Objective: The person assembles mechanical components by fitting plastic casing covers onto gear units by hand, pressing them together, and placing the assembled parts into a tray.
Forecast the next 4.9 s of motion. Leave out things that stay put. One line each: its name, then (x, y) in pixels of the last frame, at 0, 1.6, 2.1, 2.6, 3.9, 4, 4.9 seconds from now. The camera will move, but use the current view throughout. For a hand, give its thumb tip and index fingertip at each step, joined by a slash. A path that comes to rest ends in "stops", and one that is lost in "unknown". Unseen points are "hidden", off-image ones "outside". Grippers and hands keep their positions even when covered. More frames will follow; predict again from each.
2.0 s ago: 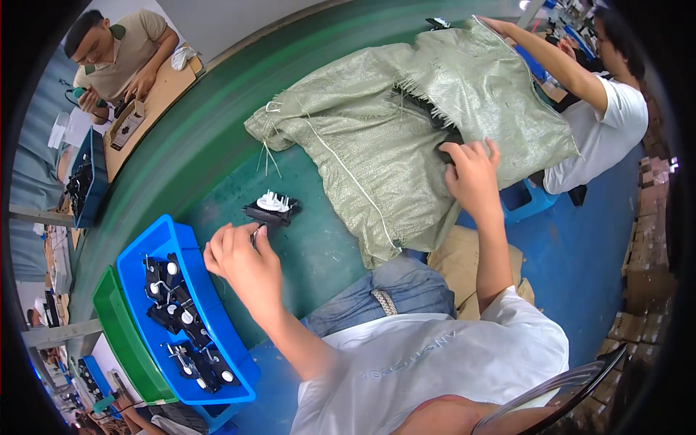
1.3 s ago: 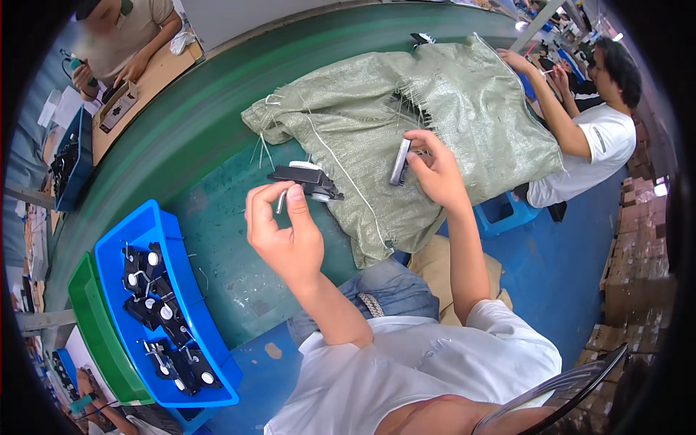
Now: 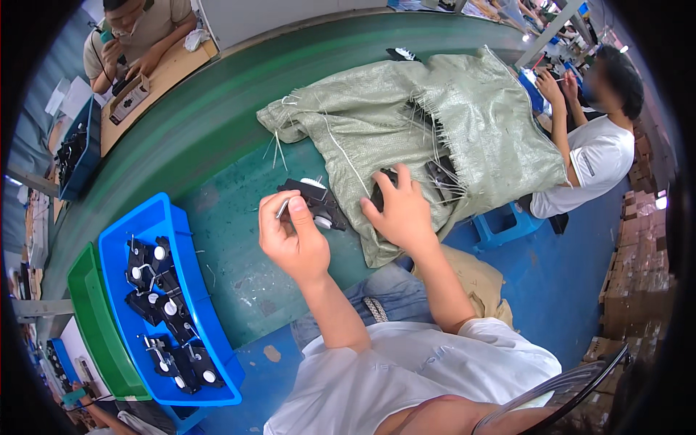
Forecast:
black gear unit with white gears and metal crank: (314, 202) (328, 222) (328, 220) (324, 223) (150, 308) (122, 329) hidden
black plastic casing cover: (384, 188) (352, 206) (343, 205) (336, 210) (159, 310) (128, 325) hidden
black gear unit with white gears and metal crank: (401, 54) (401, 54) (401, 54) (401, 54) (401, 54) (401, 54) (189, 146)
left hand: (297, 196)/(296, 192) (283, 199)/(293, 195) (289, 194)/(296, 192) (288, 200)/(295, 196) (174, 315)/(148, 313) (143, 335)/(119, 333) (171, 166)/(168, 159)
right hand: (378, 202)/(386, 174) (365, 234)/(344, 168) (356, 226)/(330, 171) (346, 224)/(327, 171) (227, 225)/(208, 238) (241, 250)/(226, 259) (420, 192)/(410, 170)

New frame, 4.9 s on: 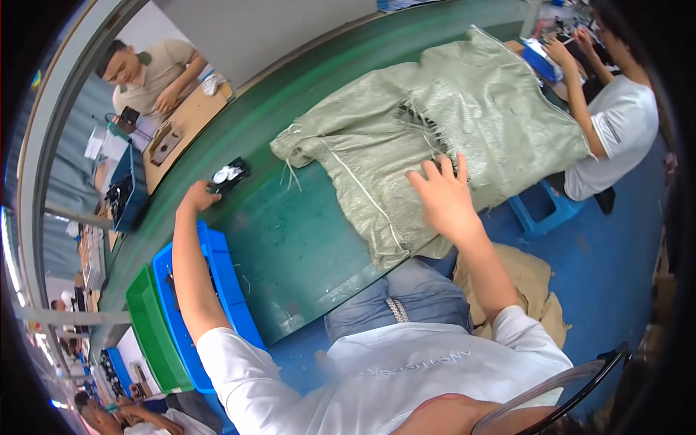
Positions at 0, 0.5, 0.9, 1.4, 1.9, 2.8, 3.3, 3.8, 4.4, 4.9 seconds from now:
black gear unit with white gears and metal crank: (228, 175) (244, 139) (356, 154) (360, 217) (363, 225) (369, 223) (377, 215) (371, 215) (387, 173) (383, 177)
black plastic casing cover: hidden hidden (427, 126) (398, 173) (371, 207) (367, 209) (373, 203) (361, 212) (372, 177) (359, 189)
left hand: (214, 194)/(211, 188) (223, 156)/(215, 158) (300, 187)/(294, 178) (297, 226)/(310, 222) (307, 209)/(321, 210) (317, 202)/(331, 203) (326, 194)/(336, 196) (328, 195)/(334, 193) (379, 200)/(358, 173) (366, 208)/(349, 189)
right hand: (433, 193)/(418, 173) (445, 175)/(424, 155) (429, 164)/(420, 139) (405, 183)/(389, 150) (373, 203)/(355, 168) (369, 203)/(348, 173) (372, 192)/(348, 175) (361, 201)/(339, 180) (386, 147)/(373, 125) (369, 146)/(348, 161)

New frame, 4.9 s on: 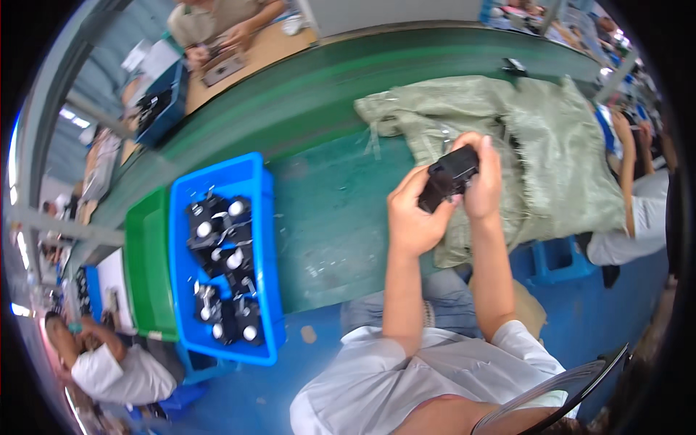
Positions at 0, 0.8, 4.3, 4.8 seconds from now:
left hand: (449, 201)/(440, 175) (237, 254)/(215, 224) unknown
right hand: (478, 144)/(451, 149) (639, 291)/(658, 210) unknown

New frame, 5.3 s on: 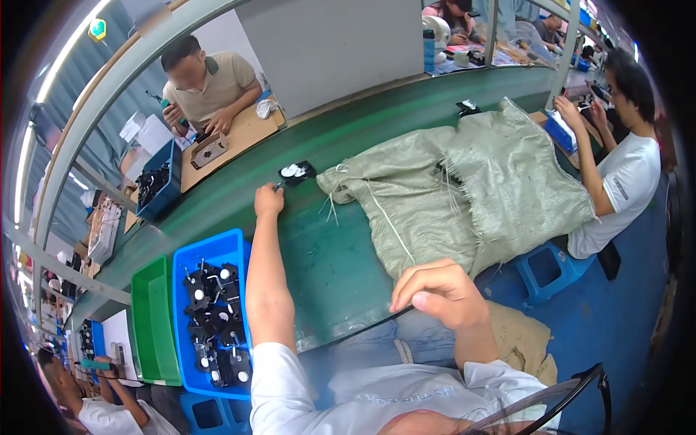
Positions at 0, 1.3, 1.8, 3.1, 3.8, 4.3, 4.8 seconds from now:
black gear unit with white gears and metal crank: (296, 172) (307, 233) (357, 228) (384, 233) (347, 276) (354, 271) (353, 271)
black plastic casing cover: hidden hidden hidden hidden (405, 243) (368, 255) hidden
left hand: (283, 191)/(279, 189) (307, 273)/(302, 262) (333, 251)/(330, 245) (352, 248)/(353, 241) (305, 258)/(315, 257) (316, 247)/(326, 249) (316, 248)/(325, 249)
right hand: (419, 295)/(405, 304) (507, 293)/(497, 292) (441, 195)/(435, 180) (419, 164)/(411, 154) (414, 239)/(386, 215) (367, 250)/(360, 226) unknown

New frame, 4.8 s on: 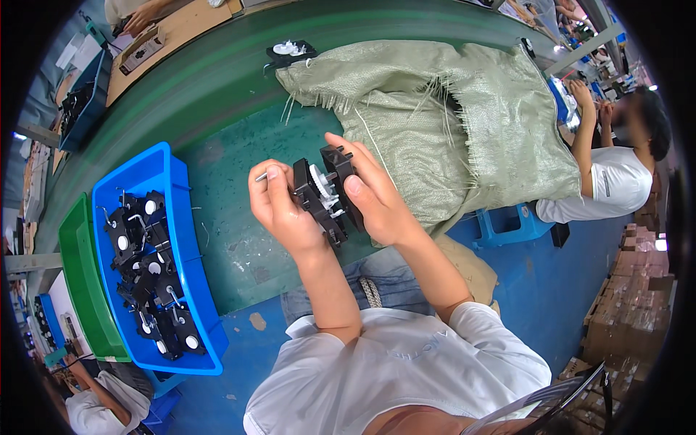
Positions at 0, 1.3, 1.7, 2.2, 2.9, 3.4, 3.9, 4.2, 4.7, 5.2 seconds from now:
black gear unit with white gears and metal crank: (320, 200) (286, 217) (233, 205) (209, 200) (209, 201) (141, 181) (141, 195) stops
black plastic casing cover: hidden (289, 194) (244, 192) (226, 192) (217, 184) (145, 178) hidden hidden hidden hidden
black gear unit with white gears and metal crank: (290, 51) (290, 51) (290, 51) (190, 102) (224, 126) (262, 154) stops
black plastic casing cover: hidden hidden hidden hidden hidden hidden hidden hidden (440, 96) (411, 165)
left hand: (271, 168)/(285, 171) (241, 200)/(250, 196) (236, 207)/(215, 180) (249, 206)/(198, 190) (242, 200)/(208, 189) (250, 196)/(232, 182) (280, 190)/(263, 179) (282, 186)/(265, 183) (274, 188)/(260, 183) (234, 178)/(225, 153)

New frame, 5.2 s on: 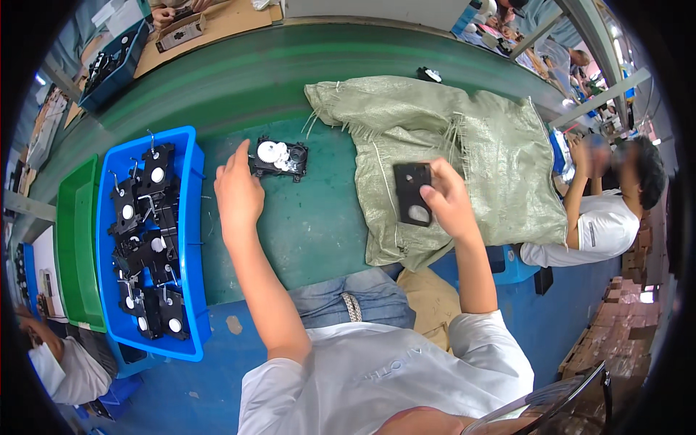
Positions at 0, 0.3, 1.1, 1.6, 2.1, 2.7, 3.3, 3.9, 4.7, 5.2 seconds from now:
black gear unit with white gears and metal crank: (280, 158) (285, 166) (318, 207) (321, 208) (321, 209) (327, 206) (338, 192) (323, 178) (170, 331) (170, 331)
black plastic casing cover: (413, 194) (398, 178) (363, 198) (344, 199) (343, 201) (341, 200) (353, 189) (329, 175) (179, 332) (179, 332)
black gear unit with white gears and metal crank: (428, 75) (428, 75) (428, 75) (428, 75) (428, 75) (428, 75) (428, 75) (428, 75) (428, 75) (266, 88)
left hand: (248, 177)/(244, 152) (251, 180)/(251, 169) (283, 176)/(291, 180) (285, 172)/(295, 180) (286, 172)/(296, 179) (297, 172)/(302, 179) (357, 214)/(334, 165) (340, 195)/(324, 171) (246, 194)/(238, 183) (263, 195)/(257, 193)
right hand: (420, 189)/(425, 176) (400, 174)/(411, 149) (381, 194)/(356, 154) (350, 205)/(333, 161) (351, 204)/(331, 161) (344, 195)/(324, 165) (366, 177)/(366, 146) (353, 123)/(330, 141) (159, 231)/(141, 219) (299, 87)/(306, 76)

